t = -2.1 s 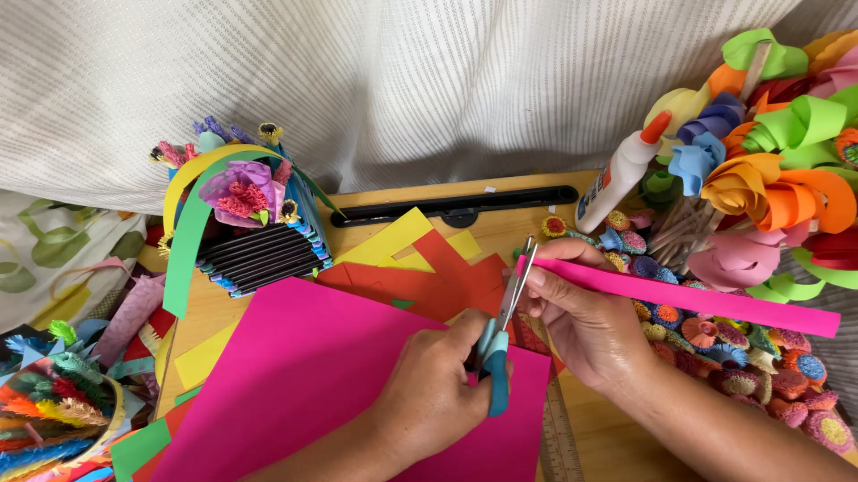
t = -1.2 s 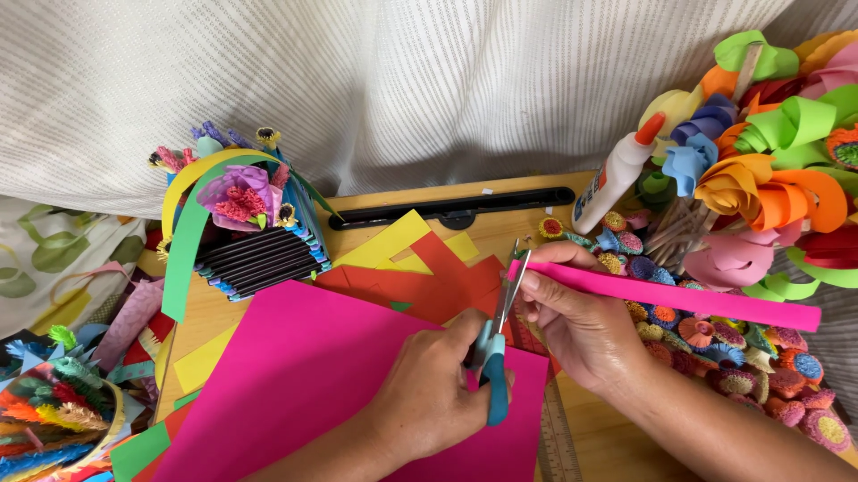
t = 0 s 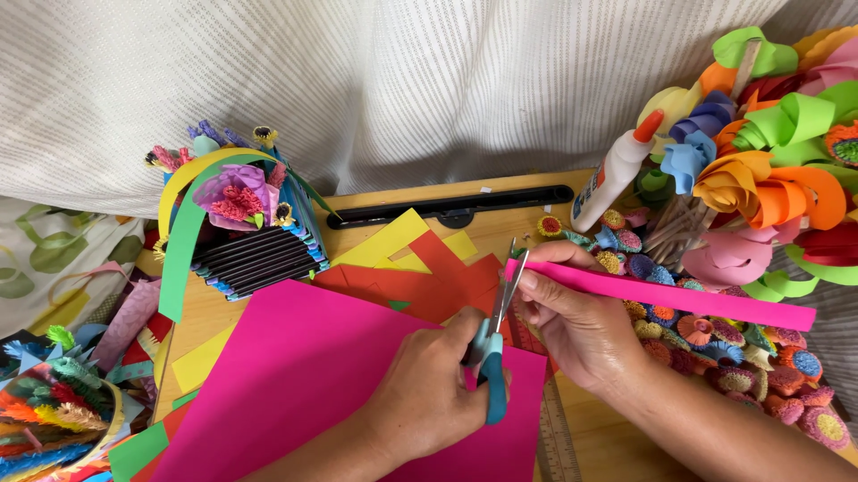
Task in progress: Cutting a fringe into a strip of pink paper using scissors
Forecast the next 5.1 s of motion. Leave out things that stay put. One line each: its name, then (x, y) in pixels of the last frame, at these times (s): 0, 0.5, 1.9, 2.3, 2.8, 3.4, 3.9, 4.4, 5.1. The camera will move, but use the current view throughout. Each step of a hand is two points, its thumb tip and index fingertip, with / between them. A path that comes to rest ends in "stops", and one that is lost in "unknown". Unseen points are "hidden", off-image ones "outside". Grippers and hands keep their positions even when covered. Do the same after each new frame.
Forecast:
left hand: (501, 379)/(488, 358) (483, 375)/(483, 356) (503, 380)/(487, 359) (488, 379)/(487, 357) (492, 382)/(491, 359) stops

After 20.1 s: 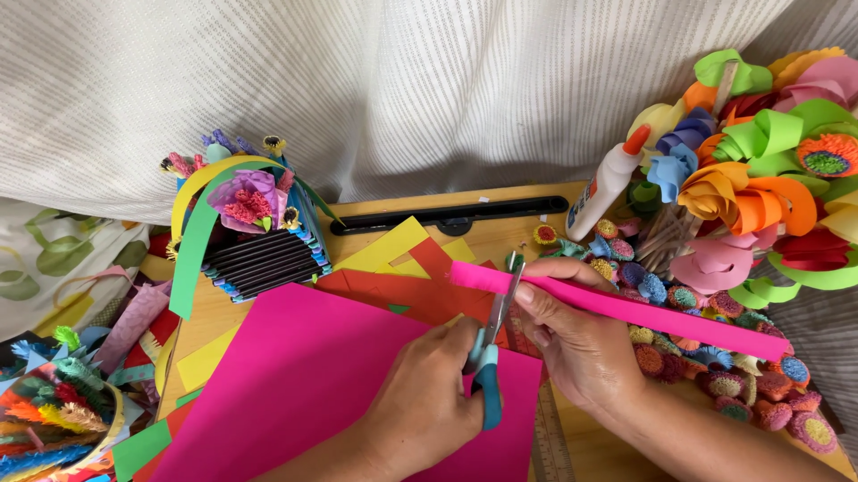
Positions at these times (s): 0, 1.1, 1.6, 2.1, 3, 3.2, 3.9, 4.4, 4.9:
scissors with teal handles: (488, 344) (489, 345) (489, 346) (493, 351) (489, 346) (491, 347) (458, 311) (382, 233) (440, 216)
pink paper strip: (619, 308) (613, 304) (614, 305) (605, 303) (606, 299) (609, 302) (621, 266) (625, 271) (690, 296)
left hand: (477, 393)/(473, 373) (480, 393)/(479, 378) (481, 394)/(478, 375) (504, 398)/(488, 379) (485, 392)/(477, 378) (494, 395)/(478, 379) (502, 351)/(493, 336) (453, 263)/(435, 237) (483, 281)/(470, 233)
right hand: (523, 291)/(527, 279) (520, 289)/(522, 279) (521, 289)/(523, 278) (516, 295)/(518, 284) (518, 288)/(521, 276) (518, 291)/(522, 280) (555, 255)/(557, 250) (560, 260)/(558, 256) (576, 272)/(572, 262)

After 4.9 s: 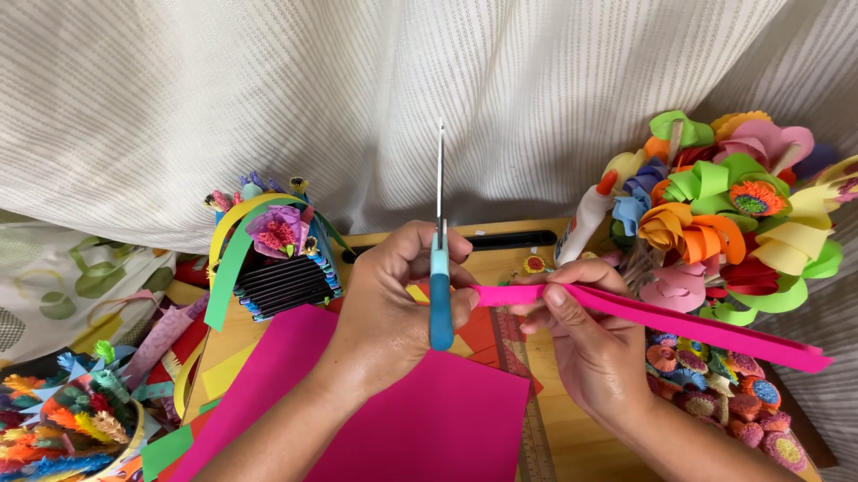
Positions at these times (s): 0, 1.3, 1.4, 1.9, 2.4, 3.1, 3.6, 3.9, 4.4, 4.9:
scissors with teal handles: (440, 245) (438, 247) (439, 247) (439, 244) (427, 236) (508, 331) (513, 332) stops
pink paper strip: (643, 312) (630, 304) (630, 302) (618, 293) (625, 285) (651, 299) (635, 309) (625, 305) stops
left hand: (475, 299)/(464, 259) (466, 294)/(459, 254) (466, 294)/(459, 253) (466, 290)/(458, 256) (473, 279)/(454, 258) (505, 369)/(504, 335) (514, 371)/(513, 337) (522, 373)/(512, 342) (537, 378)/(508, 342) (506, 371)/(506, 345)
right hand: (554, 293)/(551, 285) (548, 303)/(544, 287) (549, 301)/(543, 283) (538, 303)/(534, 287) (546, 286)/(550, 272) (569, 274)/(576, 266) (551, 288)/(564, 275) (547, 289)/(557, 276) stops

